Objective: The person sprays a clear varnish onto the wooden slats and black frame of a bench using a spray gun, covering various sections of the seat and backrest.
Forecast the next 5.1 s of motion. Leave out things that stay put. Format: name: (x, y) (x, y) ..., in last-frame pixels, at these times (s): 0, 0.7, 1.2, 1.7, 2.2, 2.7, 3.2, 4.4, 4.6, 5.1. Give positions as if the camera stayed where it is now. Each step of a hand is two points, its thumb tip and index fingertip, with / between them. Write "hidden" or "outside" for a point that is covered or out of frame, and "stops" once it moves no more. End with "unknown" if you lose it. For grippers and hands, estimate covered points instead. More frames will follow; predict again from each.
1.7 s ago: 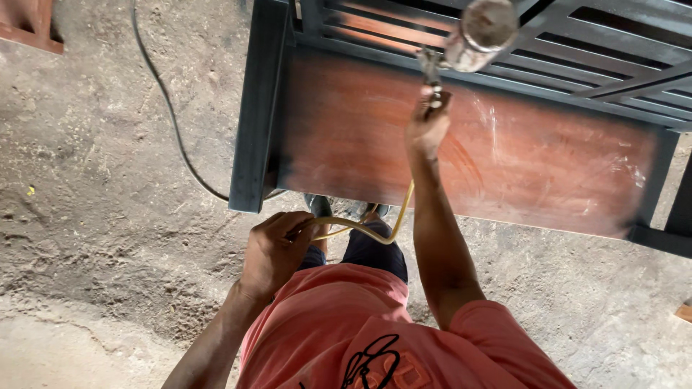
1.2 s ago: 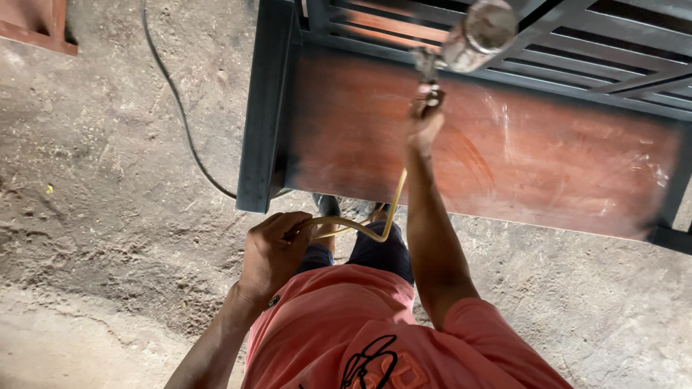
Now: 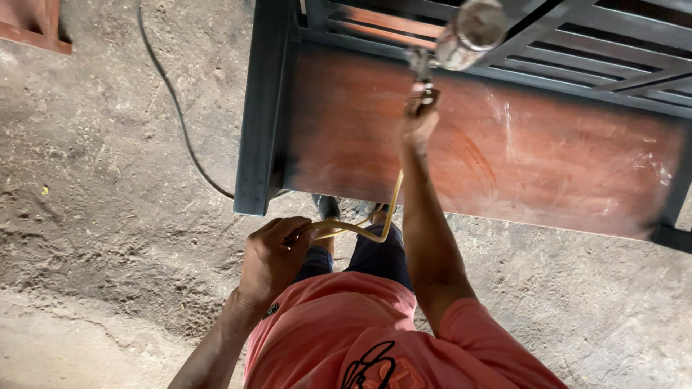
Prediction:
metal spray gun with paint cup: (450, 51) (459, 45) (462, 56) (359, 33) (479, 77) (398, 142) (379, 145) (479, 66) (481, 61) (366, 47)
yellow air hose: (357, 229) (354, 223) (339, 218) (341, 206) (373, 232) (407, 233) (398, 229) (360, 217) (358, 215) (350, 212)
left hand: (311, 231)/(308, 223) (313, 223)/(310, 218) (303, 222)/(299, 216) (304, 211)/(302, 206) (352, 214)/(353, 202) (387, 189)/(397, 171) (381, 188)/(383, 175) (343, 228)/(337, 226) (340, 224)/(335, 221) (329, 221)/(325, 214)
right hand: (420, 86)/(417, 93) (424, 82)/(430, 89) (429, 90)/(427, 96) (342, 80)/(353, 81) (438, 116)/(440, 116) (403, 185)/(397, 174) (387, 184)/(379, 168) (440, 95)/(443, 95) (443, 90)/(446, 88) (352, 92)/(356, 89)

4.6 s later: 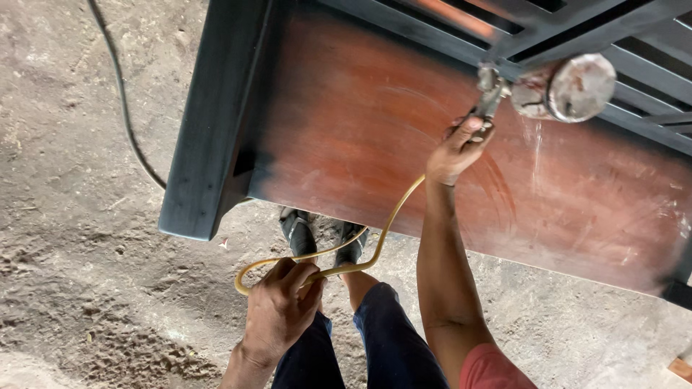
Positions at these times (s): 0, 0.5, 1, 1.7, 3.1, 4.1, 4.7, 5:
metal spray gun with paint cup: (530, 95) (400, 43) (530, 94) (418, 41) (442, 71) (411, 46) (380, 38) (402, 72)
left hand: (322, 280)/(315, 274) (308, 276)/(303, 265) (323, 275)/(314, 267) (313, 271)/(307, 263) (317, 278)/(311, 271) (320, 273)/(314, 265) stops
right hand: (477, 122)/(473, 118) (369, 100)/(370, 98) (477, 131)/(468, 129) (385, 106)/(385, 107) (407, 112)/(412, 117) (388, 103)/(387, 101) (366, 96)/(370, 99) (374, 124)/(374, 124)

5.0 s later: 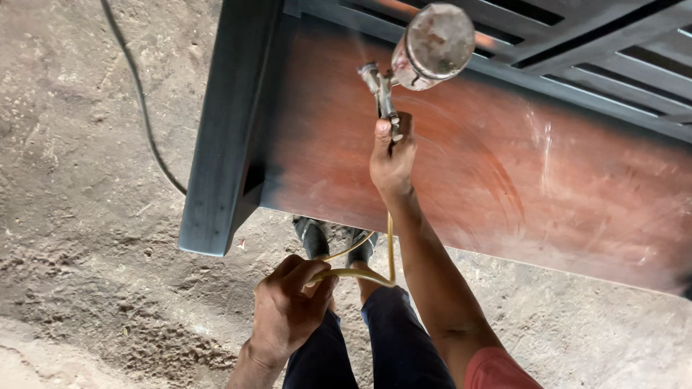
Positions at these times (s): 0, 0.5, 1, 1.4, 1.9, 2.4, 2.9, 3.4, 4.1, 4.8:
metal spray gun with paint cup: (409, 69) (514, 97) (444, 71) (427, 65) (533, 121) (431, 73) (542, 86) (656, 64) (643, 89) outside
yellow air hose: (359, 273) (369, 279) (357, 278) (358, 268) (357, 277) (347, 256) (368, 290) (455, 333) outside outside
left hand: (332, 276)/(327, 264) (342, 284)/(336, 275) (332, 280)/(328, 277) (325, 269)/(321, 263) (322, 273)/(316, 264) (308, 246)/(300, 239) (303, 281)/(292, 279) (386, 336)/(380, 327) outside outside
right hand: (382, 124)/(383, 123) (472, 133)/(466, 138) (406, 116)/(407, 119) (393, 112)/(398, 116) (480, 142)/(476, 147) (404, 119)/(403, 123) (490, 120)/(488, 128) (594, 151)/(566, 148) (569, 182)/(554, 161) outside

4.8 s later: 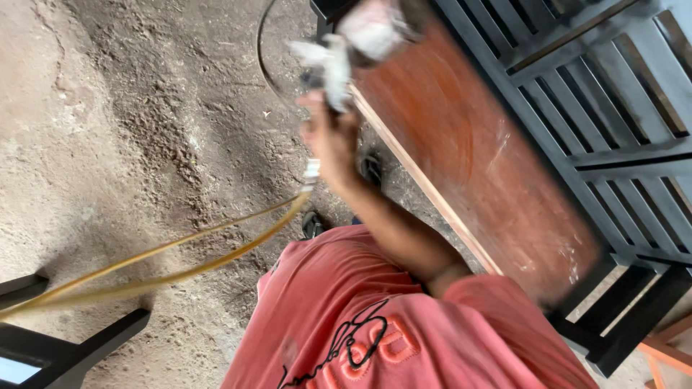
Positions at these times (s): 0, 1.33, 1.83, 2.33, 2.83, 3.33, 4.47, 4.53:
metal spray gun with paint cup: (355, 45) (672, 290) (553, 184) (452, 156) (459, 205) (494, 296) (567, 298) (594, 295)
yellow air hose: (205, 266) (396, 227) (362, 180) (363, 176) (400, 239) (408, 291) (442, 281) (447, 273)
left hand: (110, 258)/(116, 247) (392, 216)/(390, 215) (383, 131)/(380, 133) unknown
right hand: (315, 96)/(307, 96) (583, 278)/(590, 274) (501, 198)/(501, 194) (424, 168)/(425, 163) (431, 211)/(440, 209) (455, 286)/(468, 285) (528, 284)/(521, 272) (550, 281)/(538, 265)

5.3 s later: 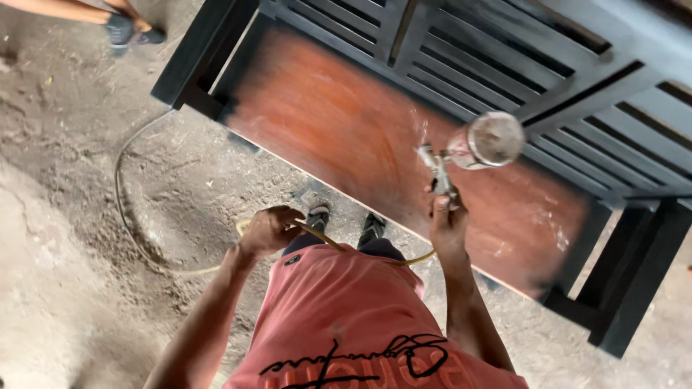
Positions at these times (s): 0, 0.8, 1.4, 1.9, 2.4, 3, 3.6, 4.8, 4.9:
metal spray gun with paint cup: (465, 151) (393, 99) (313, 64) (323, 68) (319, 60) (317, 57) (315, 58) (321, 67) (333, 74)
yellow air hose: (322, 237) (313, 237) (254, 182) (248, 177) (256, 176) (260, 175) (264, 173) (251, 174) (251, 176)
left hand: (303, 225)/(304, 223) (272, 230)/(266, 225) (236, 184)/(231, 181) (231, 178)/(226, 172) (240, 181)/(235, 175) (245, 180)/(241, 174) (246, 177)/(241, 170) (230, 178)/(227, 170) (231, 177)/(227, 168)
right hand: (443, 198)/(433, 196) (376, 134)/(370, 141) (298, 88)/(305, 99) (301, 86)/(306, 100) (299, 76)/(303, 90) (300, 77)/(304, 91) (299, 79)/(306, 92) (303, 84)/(308, 97) (313, 90)/(317, 102)

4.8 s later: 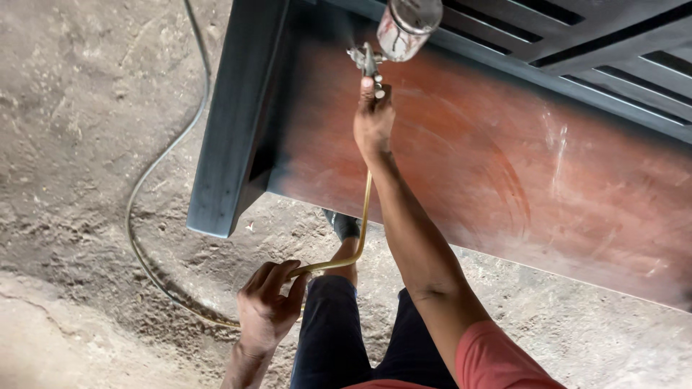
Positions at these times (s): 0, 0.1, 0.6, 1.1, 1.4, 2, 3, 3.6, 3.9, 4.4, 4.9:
metal spray gun with paint cup: (391, 45) (412, 56) (507, 116) (670, 179) outside (668, 308) outside outside outside (663, 301) outside
yellow air hose: (333, 264) (334, 266) (404, 284) (537, 302) (571, 298) (558, 336) (560, 352) (431, 374) (396, 371) (335, 347) (277, 336)
left hand: (306, 274)/(299, 265) (306, 272)/(298, 263) (371, 279)/(365, 267) (511, 294)/(513, 283) (546, 299)/(549, 289) (540, 315)/(544, 304) (540, 338)/(548, 325) (411, 373)/(409, 354) (373, 369)/(370, 351) (303, 344)/(301, 325) (224, 333)/(218, 315)
right hand: (367, 82)/(371, 92) (384, 88)/(384, 99) (474, 139)/(464, 149) (635, 192)/(618, 195) outside/(676, 218) (638, 304)/(620, 305) outside (650, 353)/(645, 351) (593, 344)/(593, 332) (542, 329)/(538, 314) (563, 276)/(532, 254)

